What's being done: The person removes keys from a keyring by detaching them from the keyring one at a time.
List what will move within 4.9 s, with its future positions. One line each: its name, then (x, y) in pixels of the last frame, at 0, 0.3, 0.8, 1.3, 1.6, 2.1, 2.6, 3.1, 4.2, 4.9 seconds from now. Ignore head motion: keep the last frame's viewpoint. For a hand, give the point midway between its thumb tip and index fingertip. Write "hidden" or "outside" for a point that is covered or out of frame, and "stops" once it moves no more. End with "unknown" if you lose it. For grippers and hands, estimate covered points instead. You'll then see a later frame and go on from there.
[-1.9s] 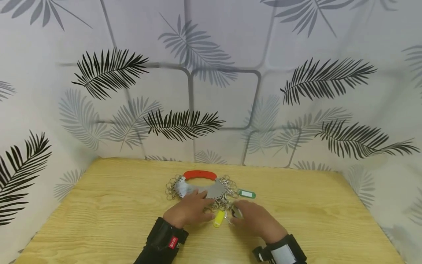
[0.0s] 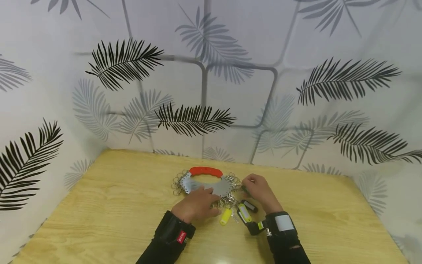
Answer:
left hand: (221, 200) (224, 187) (237, 184) (235, 186) (234, 185) stops

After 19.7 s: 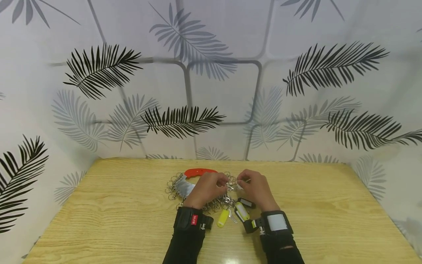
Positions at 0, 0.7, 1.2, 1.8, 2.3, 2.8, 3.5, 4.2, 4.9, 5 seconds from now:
key with green tag: (240, 188) (263, 193) (266, 188) stops
key with black tag: (247, 202) (247, 202) (247, 202) (248, 204) (242, 198) (240, 196) (237, 195) stops
right hand: (237, 176) (257, 179) (265, 174) (236, 192) (235, 183) (234, 180) stops

